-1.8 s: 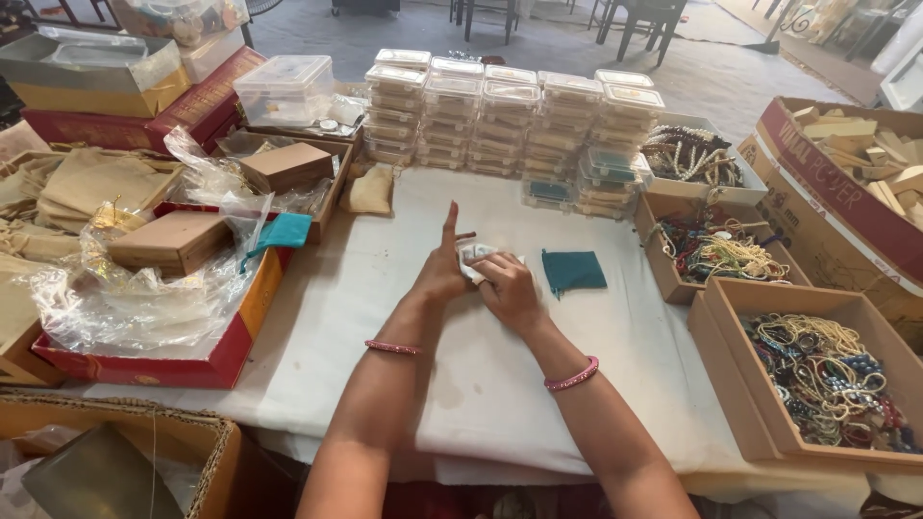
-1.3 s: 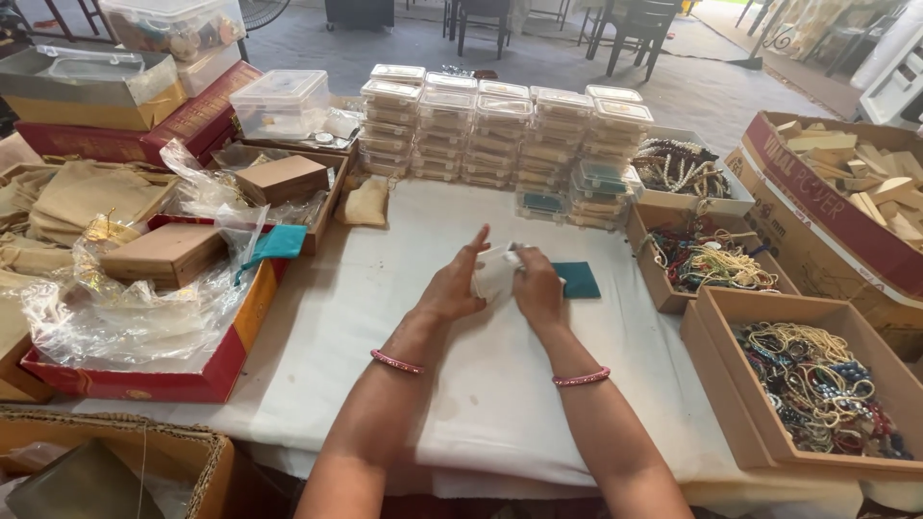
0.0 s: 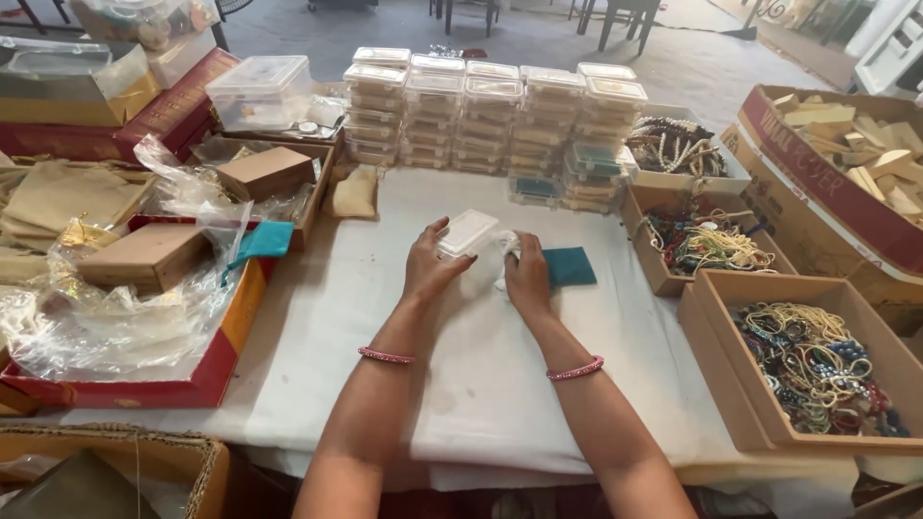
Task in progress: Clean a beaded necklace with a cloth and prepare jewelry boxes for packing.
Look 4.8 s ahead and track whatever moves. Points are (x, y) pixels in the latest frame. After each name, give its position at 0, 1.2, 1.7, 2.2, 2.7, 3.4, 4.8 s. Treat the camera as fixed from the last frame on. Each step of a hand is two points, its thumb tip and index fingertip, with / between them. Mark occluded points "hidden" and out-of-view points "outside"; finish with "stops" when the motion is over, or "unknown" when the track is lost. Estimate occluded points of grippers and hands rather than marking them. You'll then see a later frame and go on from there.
small clear plastic hinged box: (466, 235) (477, 254) (447, 241) (443, 234) (447, 234) (447, 234) (427, 231)
white wiping cloth: (505, 249) (502, 242) (466, 234) (459, 233) (447, 261) (440, 274) (452, 269)
left hand: (474, 263)/(445, 216) (478, 289)/(467, 222) (446, 229)/(458, 228) (422, 218)/(454, 216) (417, 222)/(453, 226) (417, 223)/(451, 219) (411, 221)/(431, 216)
right hand: (508, 253)/(512, 236) (507, 239)/(517, 225) (463, 260)/(461, 225) (439, 272)/(453, 223) (442, 275)/(430, 250) (455, 279)/(430, 255) (459, 266)/(450, 244)

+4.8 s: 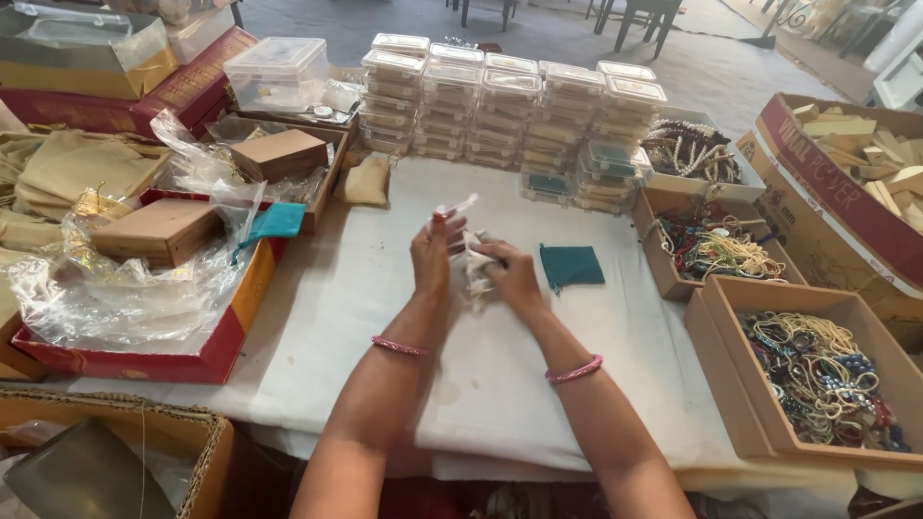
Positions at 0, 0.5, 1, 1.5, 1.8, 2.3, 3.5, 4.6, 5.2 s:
small clear plastic hinged box: (454, 226) (445, 212) (481, 224) (451, 212) (453, 210) (492, 228) (496, 222) (461, 207) (476, 203)
white wiping cloth: (477, 265) (465, 248) (487, 249) (491, 243) (480, 233) (498, 258) (494, 272) (487, 226) (495, 221)
left hand: (440, 215)/(458, 211) (420, 212)/(444, 211) (475, 229)/(493, 225) (442, 213)/(463, 207) (439, 210)/(474, 208) (494, 244)/(493, 221) (495, 243)/(488, 217) (446, 216)/(475, 215) (463, 220)/(481, 207)
right hand: (484, 263)/(477, 240) (456, 289)/(450, 262) (463, 283)/(489, 225) (493, 259)/(488, 240) (460, 291)/(465, 241) (477, 278)/(481, 239) (475, 272)/(478, 257) (467, 263)/(462, 231) (477, 262)/(484, 222)

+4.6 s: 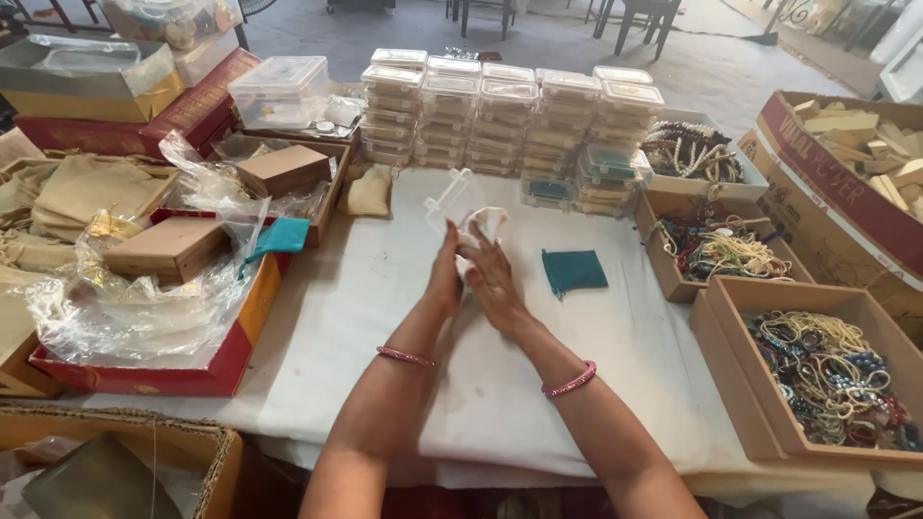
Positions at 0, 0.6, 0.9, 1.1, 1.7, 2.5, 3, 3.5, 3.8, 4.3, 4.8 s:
small clear plastic hinged box: (457, 213) (472, 208) (535, 234) (492, 215) (475, 208) (525, 234) (453, 209) (485, 208) (499, 220) (466, 208) (491, 229)
white wiping cloth: (483, 231) (491, 226) (564, 212) (501, 219) (490, 222) (553, 226) (475, 246) (506, 229) (515, 223) (487, 224) (536, 223)
left hand: (442, 222)/(472, 221) (459, 226)/(477, 213) (511, 257)/(532, 239) (476, 237)/(500, 214) (471, 228)/(489, 212) (510, 250)/(523, 231) (446, 221)/(458, 196) (474, 228)/(495, 206) (475, 236)/(503, 224) (430, 215)/(479, 204) (498, 246)/(509, 228)
right hand: (464, 268)/(458, 237) (475, 267)/(479, 227) (538, 243)/(560, 202) (487, 277)/(493, 220) (479, 271)/(480, 228) (532, 244)/(532, 236) (486, 256)/(506, 227) (505, 249)/(527, 219) (500, 255)/(503, 210) (449, 297)/(454, 240) (518, 242)/(536, 205)

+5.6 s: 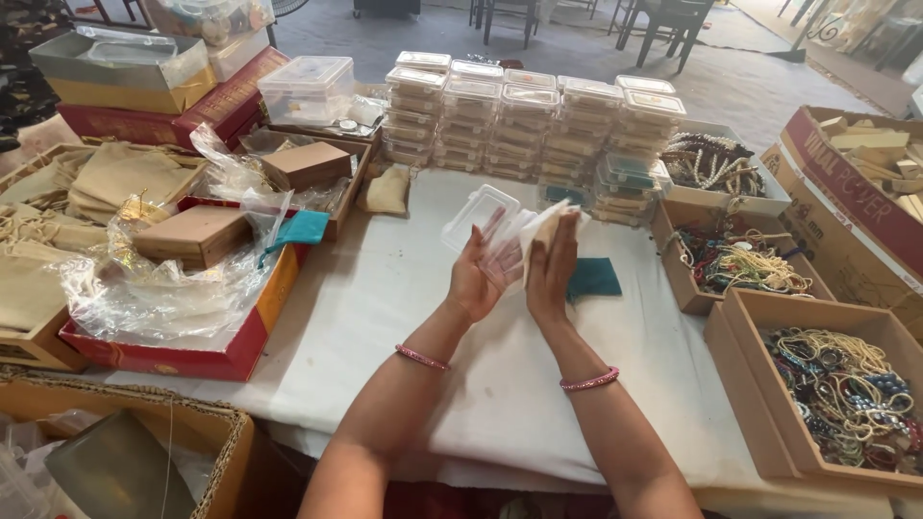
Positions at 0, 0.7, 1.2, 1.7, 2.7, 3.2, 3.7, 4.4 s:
small clear plastic hinged box: (493, 229) (470, 222) (467, 205) (508, 233) (508, 226) (509, 222) (505, 229) (432, 207)
white wiping cloth: (544, 229) (500, 236) (497, 235) (517, 241) (514, 251) (537, 251) (508, 261) (492, 251)
left hand: (467, 223)/(499, 207) (464, 220)/(484, 205) (445, 212)/(468, 189) (509, 249)/(516, 224) (494, 239)/(519, 231) (511, 248)/(474, 210) (484, 236)/(503, 211) (416, 209)/(421, 203)
right hand: (531, 246)/(559, 213) (492, 265)/(503, 229) (492, 275)/(485, 246) (510, 259)/(516, 243) (510, 253)/(513, 222) (529, 245)/(540, 232) (503, 259)/(514, 220) (498, 270)/(504, 248)

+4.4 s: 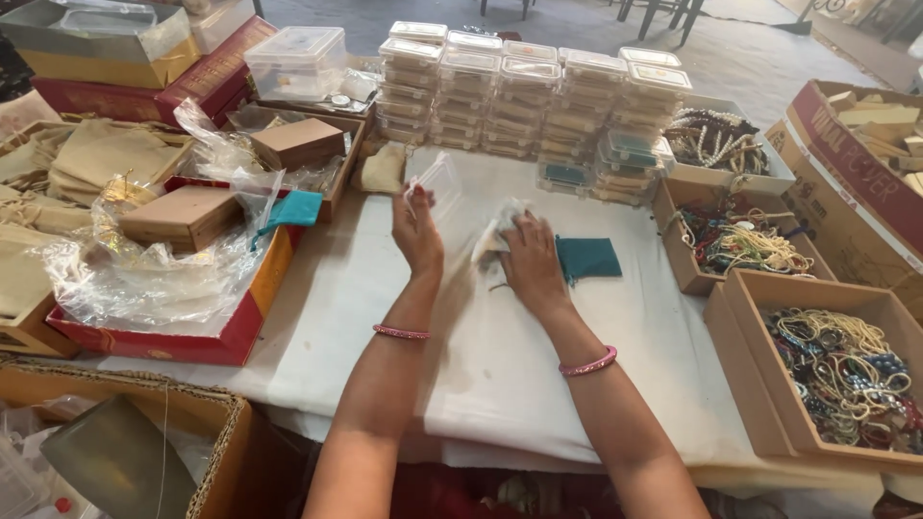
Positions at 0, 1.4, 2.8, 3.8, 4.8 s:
small clear plastic hinged box: (436, 189) (499, 254) stops
white wiping cloth: (496, 235) (621, 232) stops
teal drawstring pouch: (588, 258) (509, 236) (505, 246) (499, 257) (496, 261)
left hand: (418, 191)/(423, 186) (491, 247)/(496, 209) (492, 243)/(489, 225) (479, 243)/(486, 238) (490, 259)/(490, 238)
right hand: (502, 254)/(509, 231) (521, 232)/(530, 219) (520, 234)/(529, 218) (528, 249)/(517, 241) (508, 260)/(509, 245)

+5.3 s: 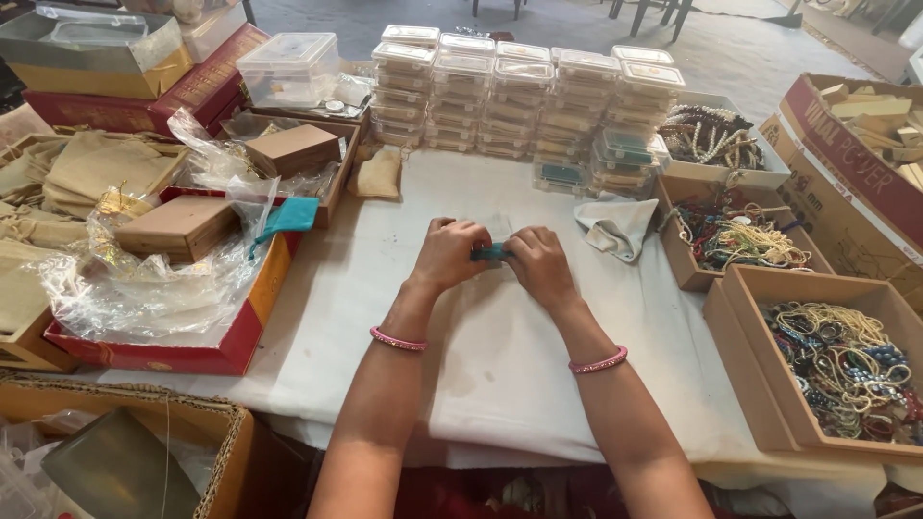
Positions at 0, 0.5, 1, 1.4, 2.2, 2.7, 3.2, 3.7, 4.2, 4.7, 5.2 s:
small clear plastic hinged box: (487, 249) (487, 249) (487, 249) (487, 249) (505, 265) (508, 261) (496, 258) (483, 252) (546, 158) stops
teal drawstring pouch: (492, 252) (491, 252) (496, 253) (494, 252) (500, 257) (500, 257) (500, 257) (485, 248) (551, 159) stops
left hand: (490, 260)/(484, 245) (480, 260)/(480, 252) (485, 266)/(480, 266) (481, 258)/(483, 252) (504, 255)/(497, 247) (498, 273)/(497, 232) (494, 291)/(477, 212) (502, 295)/(475, 210) (502, 275)/(488, 250) (498, 277)/(491, 250) (490, 283)/(488, 254)
right hand: (504, 256)/(507, 246) (512, 259)/(507, 252) (511, 268)/(513, 264) (508, 269)/(506, 256) (543, 223)/(522, 239) (532, 228)/(519, 238) (516, 240)/(517, 234) (492, 268)/(486, 251) (558, 173)/(557, 168) (564, 166)/(555, 158) (662, 154)/(668, 153)

